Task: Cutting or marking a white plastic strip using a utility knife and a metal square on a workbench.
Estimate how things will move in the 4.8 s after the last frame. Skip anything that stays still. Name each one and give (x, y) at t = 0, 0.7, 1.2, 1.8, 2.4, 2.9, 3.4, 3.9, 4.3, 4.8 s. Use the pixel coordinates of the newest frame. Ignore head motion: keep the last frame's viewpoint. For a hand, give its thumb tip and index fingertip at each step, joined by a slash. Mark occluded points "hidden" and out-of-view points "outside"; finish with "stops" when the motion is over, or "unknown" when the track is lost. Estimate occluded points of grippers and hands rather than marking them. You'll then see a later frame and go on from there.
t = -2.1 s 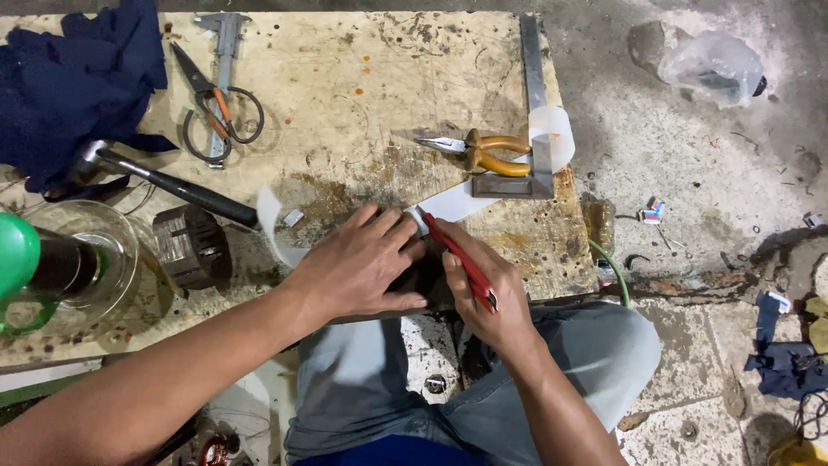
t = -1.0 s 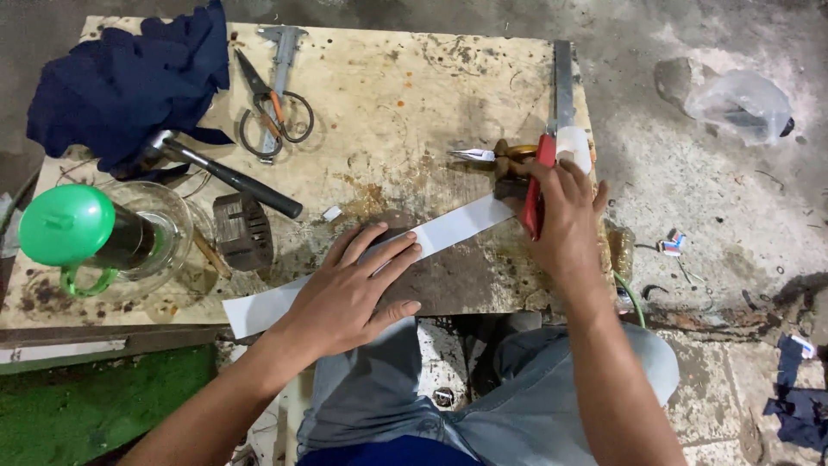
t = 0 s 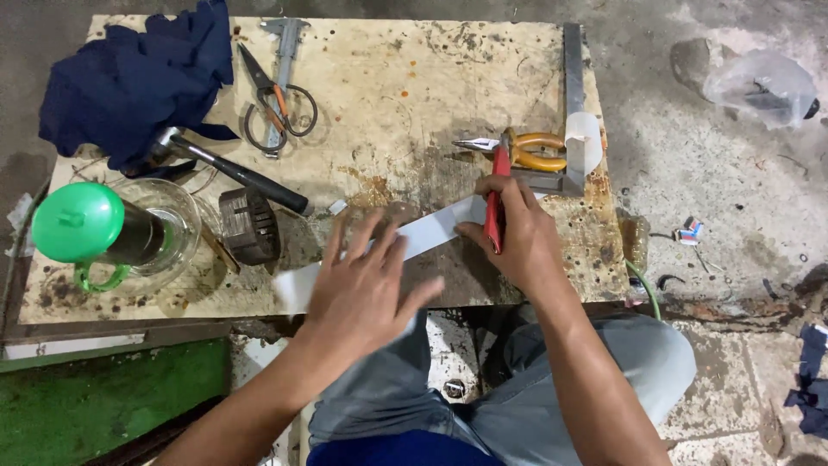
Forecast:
red utility knife: (498, 193) (492, 181) (495, 187) (495, 189) (496, 190) (495, 190) (495, 190) (508, 242) (495, 247) (499, 265)
white plastic strip: (420, 234) (422, 227) (424, 220) (424, 220) (427, 217) (432, 216) (431, 219) (434, 222) (433, 223) (443, 216)
left hand: (445, 296)/(412, 237) (450, 295)/(443, 208) (443, 271)/(446, 214) (439, 273)/(443, 221) (443, 271)/(445, 227) (444, 270)/(449, 228) (443, 274)/(449, 234) (444, 281)/(437, 243) (449, 280)/(440, 237) (450, 278)/(437, 239)
right hand: (458, 230)/(476, 188) (448, 213)/(474, 172) (450, 224)/(479, 179) (447, 225)/(478, 183) (449, 221)/(479, 178) (450, 222)/(479, 178) (451, 224)/(479, 180) (510, 239)/(492, 205) (485, 244)/(473, 213) (489, 262)/(473, 232)

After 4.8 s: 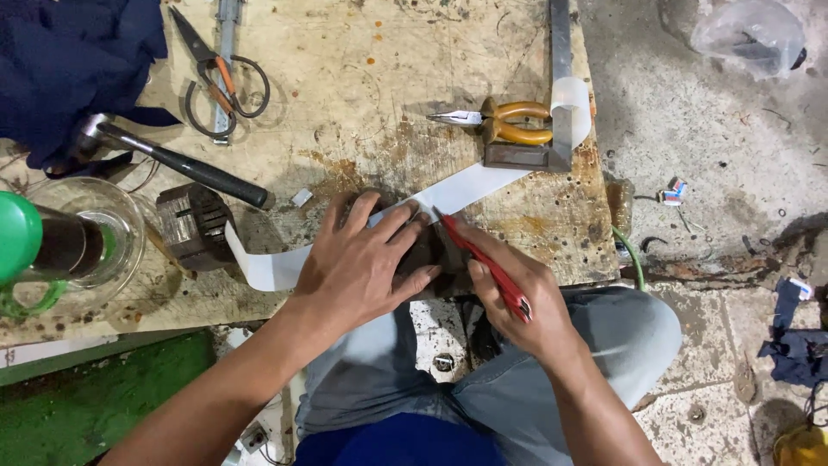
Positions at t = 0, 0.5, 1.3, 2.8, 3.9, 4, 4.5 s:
red utility knife: (483, 263) (502, 226) (480, 171) (500, 169) (501, 169) (499, 171) (523, 226)
white plastic strip: (422, 205) (428, 207) (410, 216) (404, 215) (439, 196) stops
left hand: (432, 273)/(416, 229) (431, 269)/(416, 216) (422, 265)/(415, 209) (443, 265)/(435, 200) (442, 270)/(432, 208) (444, 275)/(431, 209) (450, 289)/(434, 225)
right hand: (472, 261)/(453, 226) (468, 249)/(470, 217) (429, 216)/(458, 158) (446, 207)/(480, 155) (442, 212)/(476, 155) (446, 211)/(479, 151) (535, 227)/(512, 190)

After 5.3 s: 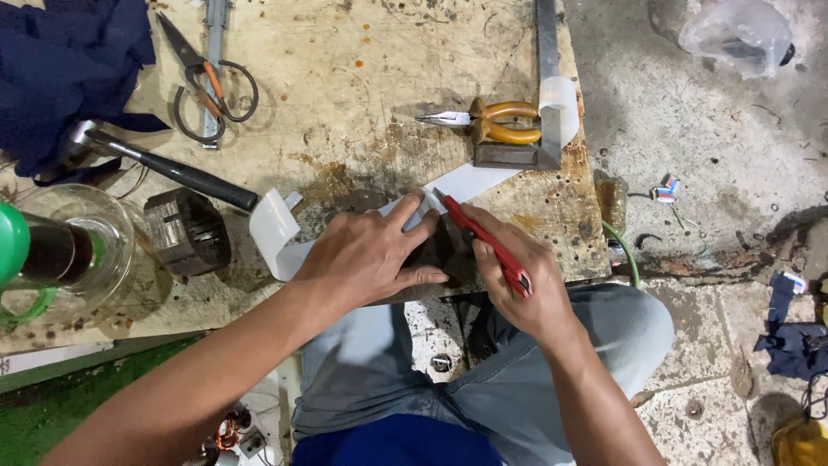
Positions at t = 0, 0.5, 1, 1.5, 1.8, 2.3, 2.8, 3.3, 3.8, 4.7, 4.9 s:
red utility knife: (484, 242) (515, 226) (489, 163) (489, 149) (494, 150) (489, 149) (489, 148) (497, 152) (494, 228) (498, 266) (525, 241)
left hand: (446, 287)/(423, 228) (445, 271)/(420, 213) (419, 251)/(435, 188) (418, 241)/(427, 206) (422, 247)/(430, 194) (419, 250)/(421, 207) (417, 247)/(419, 204) (421, 249)/(425, 208) (435, 272)/(421, 225) (430, 273)/(425, 225) (423, 266)/(422, 218)
right hand: (477, 243)/(463, 209) (484, 248)/(488, 212) (441, 210)/(472, 151) (435, 195)/(470, 138) (441, 200)/(474, 133) (432, 209)/(473, 137) (429, 209)/(471, 136) (433, 213)/(482, 132) (490, 226)/(472, 191) (484, 266)/(474, 229) (500, 248)/(496, 210)

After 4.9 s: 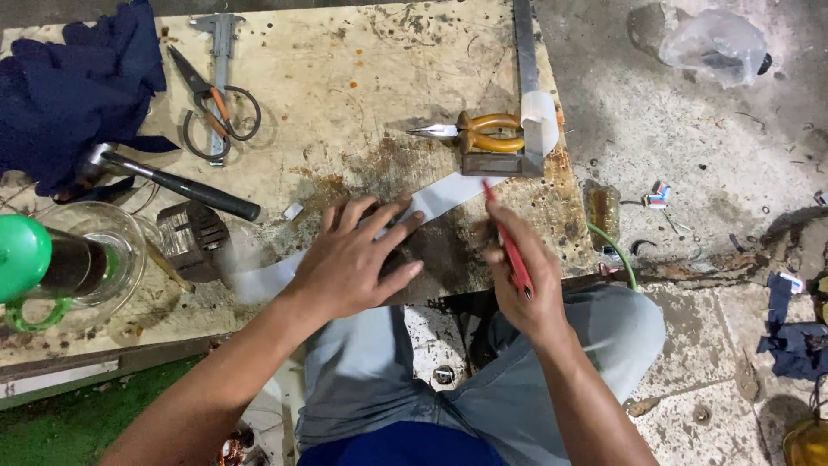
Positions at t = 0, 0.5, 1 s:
red utility knife: (508, 238) (478, 163) (495, 144)
left hand: (416, 267)/(415, 224) (419, 271)/(417, 206) (422, 283)/(422, 215)
right hand: (486, 246)/(481, 211) (430, 208)/(465, 151) (454, 195)/(484, 127)

